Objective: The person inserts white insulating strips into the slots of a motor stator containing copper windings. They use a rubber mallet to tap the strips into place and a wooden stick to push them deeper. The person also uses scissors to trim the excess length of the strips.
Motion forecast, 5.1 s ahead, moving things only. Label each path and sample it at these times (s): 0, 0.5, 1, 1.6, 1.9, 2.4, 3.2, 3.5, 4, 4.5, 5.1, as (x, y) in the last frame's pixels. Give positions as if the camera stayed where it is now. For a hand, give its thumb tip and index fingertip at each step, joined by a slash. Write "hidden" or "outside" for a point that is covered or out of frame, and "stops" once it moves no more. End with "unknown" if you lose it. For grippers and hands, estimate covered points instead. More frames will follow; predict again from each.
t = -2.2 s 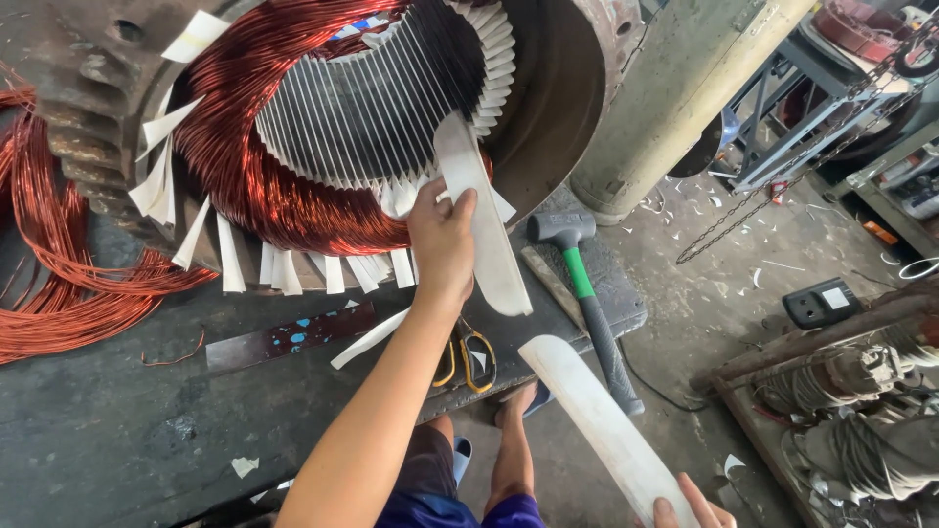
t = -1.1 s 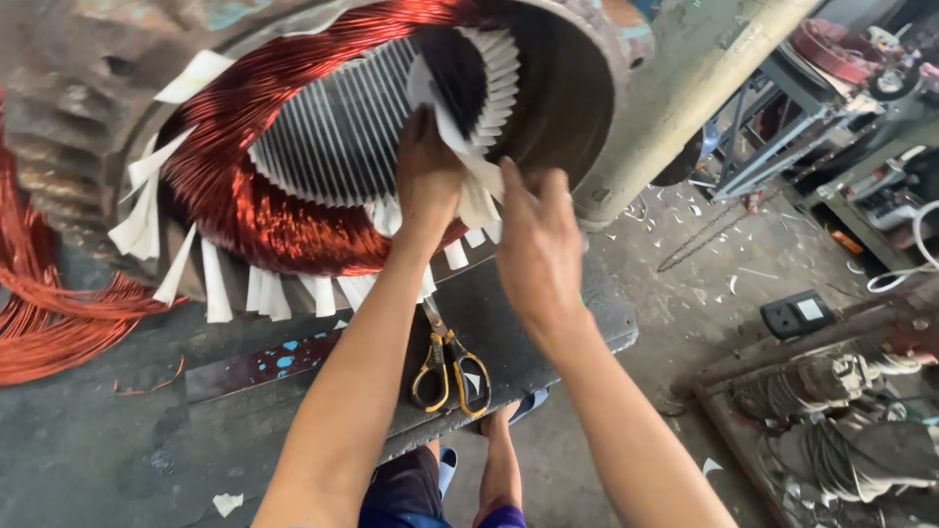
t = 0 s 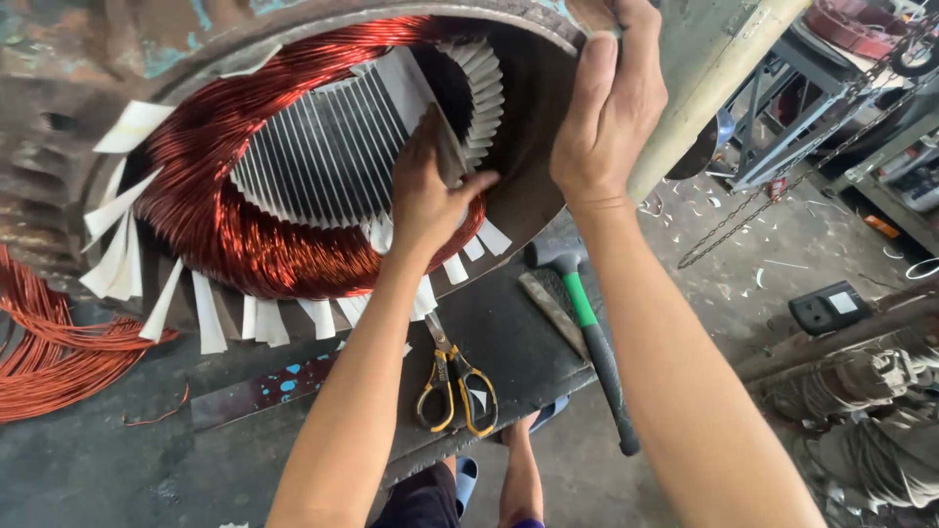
white plastic guide strip: (405, 103) (409, 97) (405, 105) (408, 107) (409, 106) (410, 98) (403, 100) (413, 120) stops
dark red metal blade with blue spots: (271, 389) (271, 389) (271, 389) (271, 389) (271, 389) (271, 389) (271, 389) (271, 389) (271, 389) (271, 389) (303, 390)
left hand: (498, 172)/(435, 109) (476, 160)/(442, 119) (476, 169)/(444, 117) (475, 168)/(443, 124) (473, 169)/(445, 128) (474, 169)/(445, 128) (482, 191)/(434, 150) (442, 296)/(396, 242) (436, 284)/(399, 236) (420, 340)/(402, 288) (281, 414)/(250, 389)
right hand: (613, 41)/outside (613, 46)/(606, 1) (610, 49)/outside (610, 45)/outside (615, 49)/outside (617, 47)/outside (613, 59)/(604, 11) (626, 65)/(608, 23) (621, 73)/(606, 68) (610, 207)/(617, 178) (579, 329)/(598, 297)

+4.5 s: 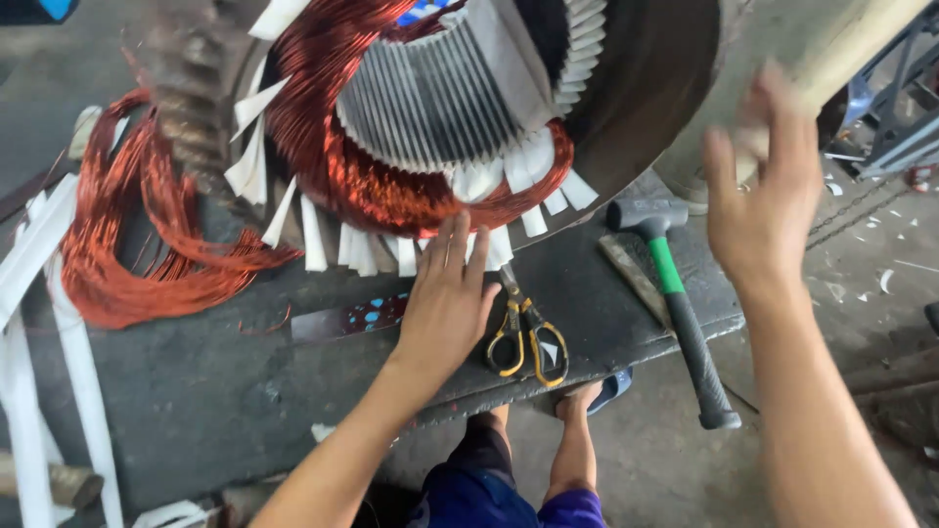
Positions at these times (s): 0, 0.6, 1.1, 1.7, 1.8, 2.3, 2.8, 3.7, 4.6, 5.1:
rubber mallet with green and black handle: (672, 287) (680, 287) (679, 283) (682, 359) (660, 330) (516, 183) (509, 196) (516, 185) (519, 206) (522, 168)
dark red metal blade with blue spots: (357, 317) (384, 317) (361, 325) (450, 182) (451, 179) (449, 173) (450, 173) (452, 169) (458, 190) (453, 172)
left hand: (496, 281)/(483, 227) (364, 337)/(340, 312) (343, 362)/(335, 367) (467, 240)/(449, 198) (476, 236)/(458, 204) (473, 221)/(467, 220) (468, 216)/(466, 212) (469, 209)/(464, 203) (463, 213)/(457, 239) (470, 223)/(471, 237)
right hand: (719, 141)/(731, 106) (661, 291)/(686, 259) (668, 290)/(687, 289) (672, 365)/(685, 378) (648, 336)/(669, 296) (507, 188)/(496, 149) (504, 197)/(498, 153) (494, 182)/(487, 153) (489, 205)/(485, 161) (517, 178)/(507, 134)

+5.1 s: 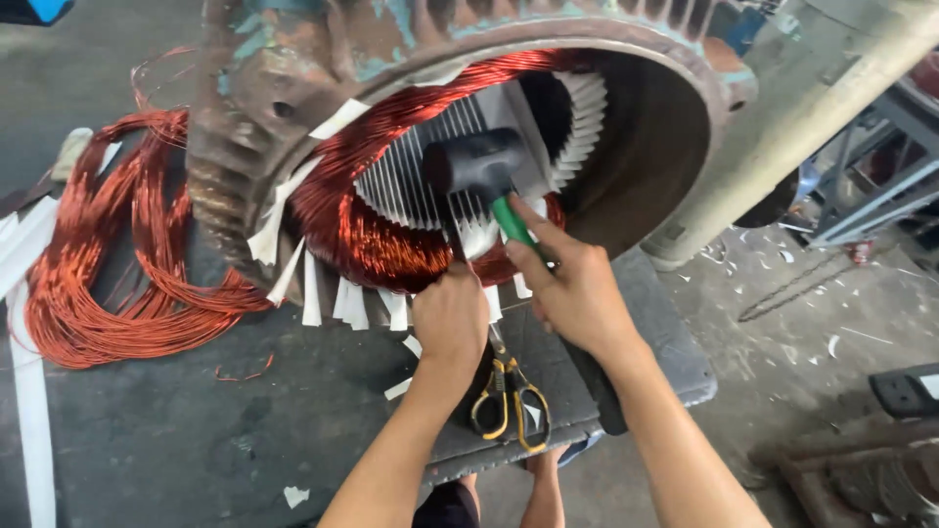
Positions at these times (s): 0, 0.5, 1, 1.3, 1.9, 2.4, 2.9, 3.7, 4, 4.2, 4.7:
rubber mallet with green and black handle: (525, 246) (522, 232) (508, 219) (525, 248) (497, 233) (511, 220) (506, 207) (496, 229) (527, 204) (526, 215) (492, 231)
dark red metal blade with blue spots: (450, 232) (449, 236) (453, 229) (460, 267) (449, 231) (444, 224) (447, 224) (453, 234) (484, 253) (453, 235) (449, 236)
left hand: (463, 281)/(462, 293) (459, 291)/(460, 299) (465, 280)/(470, 298) (472, 332)/(474, 344) (460, 277)/(464, 289) (461, 283)/(465, 295) (464, 282)/(469, 297) (461, 282)/(466, 301) (497, 292)/(498, 322) (470, 282)/(471, 308) (463, 282)/(466, 299)
right hand: (517, 251)/(510, 210) (510, 231)/(506, 183) (496, 242)/(483, 202) (518, 253)/(508, 217) (480, 232)/(475, 210) (508, 221)/(501, 190) (501, 232)/(487, 184) (490, 250)/(481, 224) (518, 220)/(514, 183) (522, 223)/(518, 187) (491, 232)/(486, 208)

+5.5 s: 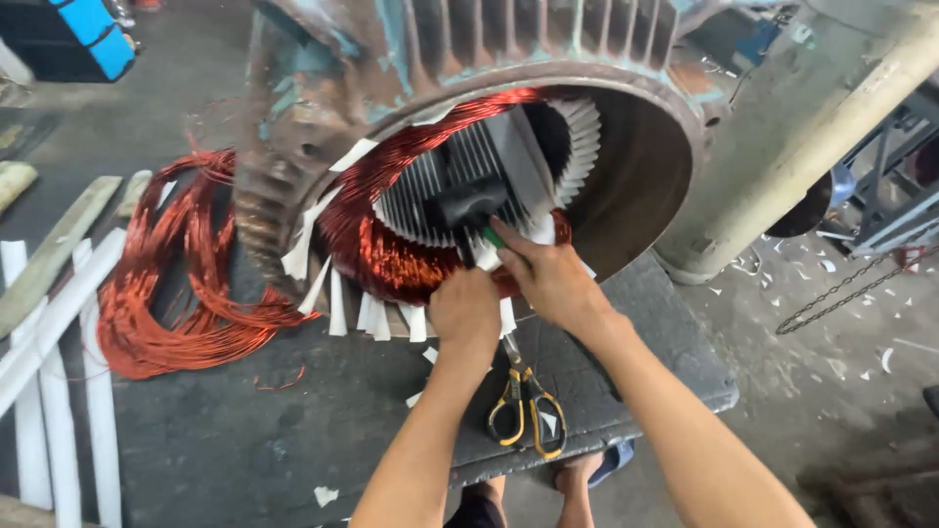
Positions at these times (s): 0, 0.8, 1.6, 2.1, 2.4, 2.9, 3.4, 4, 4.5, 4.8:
rubber mallet with green and black handle: (505, 249) (646, 384) (548, 256) (504, 262) (507, 217) (625, 391) (612, 375) (610, 392) stops
dark red metal blade with blue spots: (464, 246) (462, 317) (458, 230) (465, 252) (458, 232) (452, 353) (370, 396) (368, 389) stops
left hand: (477, 286)/(480, 298) (470, 382)/(464, 416) (474, 296)/(481, 314) (473, 293)/(481, 308) (475, 299)/(479, 314) (448, 403)/(426, 432) (418, 356)/(396, 356) (495, 285)/(479, 257) stops
right hand: (498, 252)/(489, 230) (648, 391)/(647, 342) (550, 266)/(542, 220) (506, 254)/(498, 217) (502, 230)/(494, 190) (620, 393)/(611, 343) (596, 379)/(606, 351) (642, 282)/(654, 271) (637, 280)/(642, 283) (645, 284)/(647, 282)

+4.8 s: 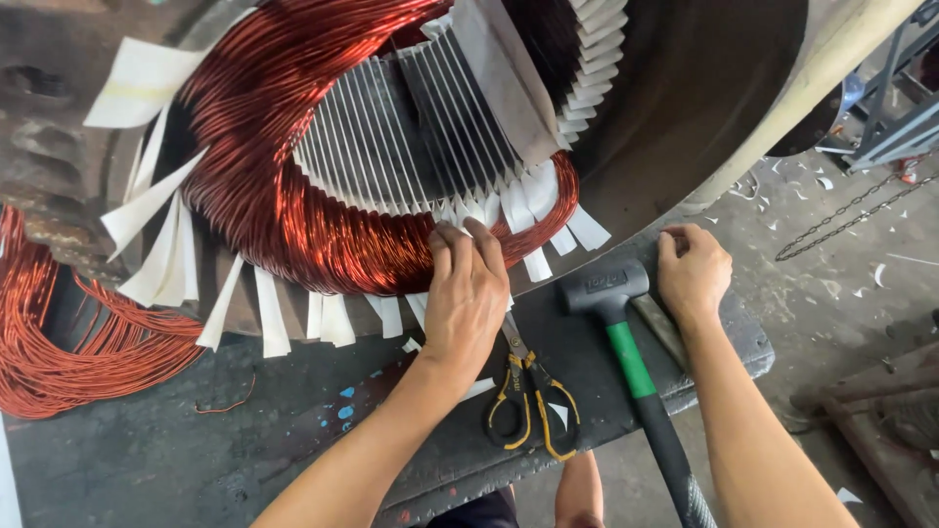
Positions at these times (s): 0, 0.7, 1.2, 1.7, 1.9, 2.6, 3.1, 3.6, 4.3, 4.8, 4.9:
left hand: (482, 259)/(470, 223) (478, 260)/(468, 223) (482, 259)/(471, 223) (481, 256)/(472, 222) (482, 257)/(471, 223) (483, 256)/(471, 223) (482, 257)/(471, 222) (483, 256)/(472, 223) (490, 273)/(472, 228) stops

